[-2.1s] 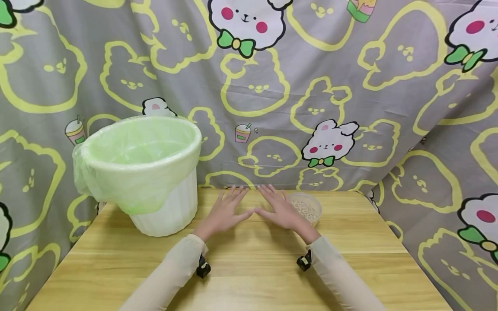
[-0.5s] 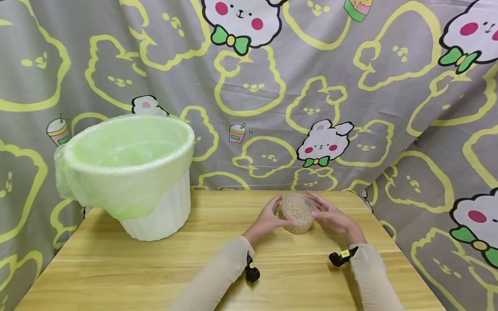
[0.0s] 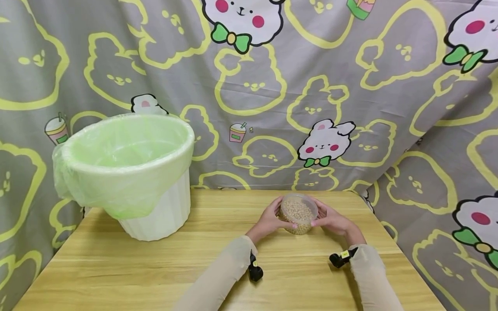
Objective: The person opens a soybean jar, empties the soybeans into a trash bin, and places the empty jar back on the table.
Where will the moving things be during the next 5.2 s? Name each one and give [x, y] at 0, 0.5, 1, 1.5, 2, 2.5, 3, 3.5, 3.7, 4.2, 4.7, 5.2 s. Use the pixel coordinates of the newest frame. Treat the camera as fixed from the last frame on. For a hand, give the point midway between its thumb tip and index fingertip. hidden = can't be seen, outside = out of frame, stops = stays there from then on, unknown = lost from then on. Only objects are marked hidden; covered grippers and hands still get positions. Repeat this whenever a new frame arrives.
clear plastic jar: [298, 216] [295, 215] [270, 187] [243, 178] [237, 177] [240, 179] [240, 183] [239, 183] [238, 179] [241, 181] [249, 175] [245, 178]
round translucent jar lid: [299, 209] [296, 206] [271, 177] [244, 168] [238, 169] [240, 174] [240, 177] [240, 175] [239, 172] [241, 176] [247, 170] [245, 172]
soybeans: [296, 215] [295, 214] [270, 186] [241, 176] [235, 173] [239, 175] [239, 180] [237, 179] [236, 175] [240, 178] [249, 172] [245, 176]
left hand: [292, 211] [292, 208] [264, 180] [237, 171] [235, 172] [238, 176] [238, 176] [238, 173] [236, 171] [238, 173] stops
right hand: [309, 211] [306, 209] [280, 180] [253, 170] [248, 170] [244, 179] [243, 183] [244, 180] [244, 178] [244, 182] [251, 176] [249, 178]

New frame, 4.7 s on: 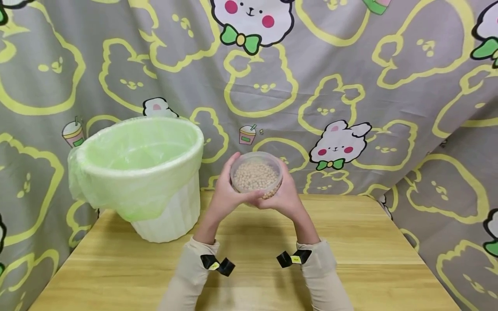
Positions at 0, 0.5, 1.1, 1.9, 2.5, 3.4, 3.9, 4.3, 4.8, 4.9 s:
clear plastic jar: [256, 180] [253, 183] [261, 182] [276, 174] stops
round translucent jar lid: [256, 173] [253, 176] [244, 167] [230, 166] [245, 192] [248, 209] [248, 213] stops
soybeans: [255, 178] [253, 181] [261, 181] [274, 171] stops
left hand: [250, 172] [249, 173] [239, 164] [225, 168] [244, 191] [245, 208] [243, 214] [244, 211] [235, 165] [227, 160]
right hand: [260, 180] [258, 181] [259, 179] [278, 172] stops

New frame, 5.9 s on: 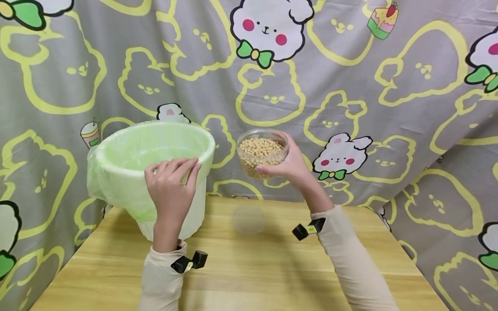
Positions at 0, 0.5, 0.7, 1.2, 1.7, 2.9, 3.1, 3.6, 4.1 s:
clear plastic jar: [262, 153] [241, 132] [234, 127] [226, 125] [220, 123] [217, 123] stops
soybeans: [261, 152] [238, 133] [232, 130] [222, 129] [217, 129] [213, 130] stops
right hand: [265, 149] [243, 125] [235, 123] [227, 121] [223, 120] [218, 120] stops

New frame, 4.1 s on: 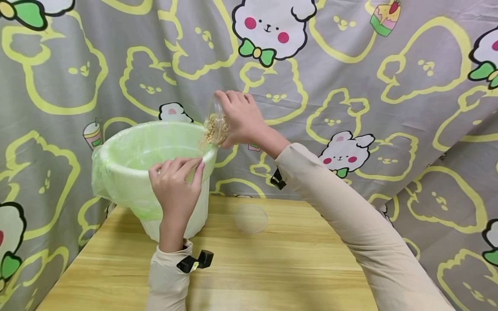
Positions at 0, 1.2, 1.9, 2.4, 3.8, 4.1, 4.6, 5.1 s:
clear plastic jar: [218, 122] [213, 124] [210, 124] [208, 122] [203, 123] [203, 124] [203, 122] [200, 111]
right hand: [217, 120] [212, 122] [209, 122] [207, 119] [204, 118] [205, 117] [204, 112] [204, 102]

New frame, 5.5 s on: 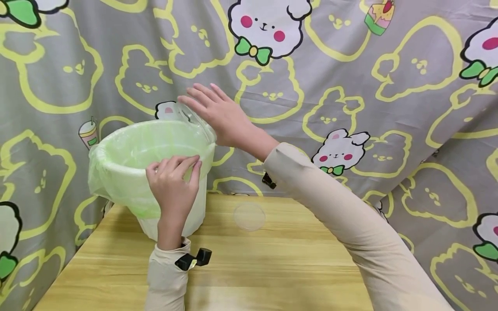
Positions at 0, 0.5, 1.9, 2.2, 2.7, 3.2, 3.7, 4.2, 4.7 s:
clear plastic jar: [198, 121] [198, 121] [286, 180] [286, 189] [284, 200] [283, 207] [283, 209] stops
right hand: [198, 105] [199, 108] [289, 181] [289, 188] [289, 197] [287, 203] [287, 206] stops

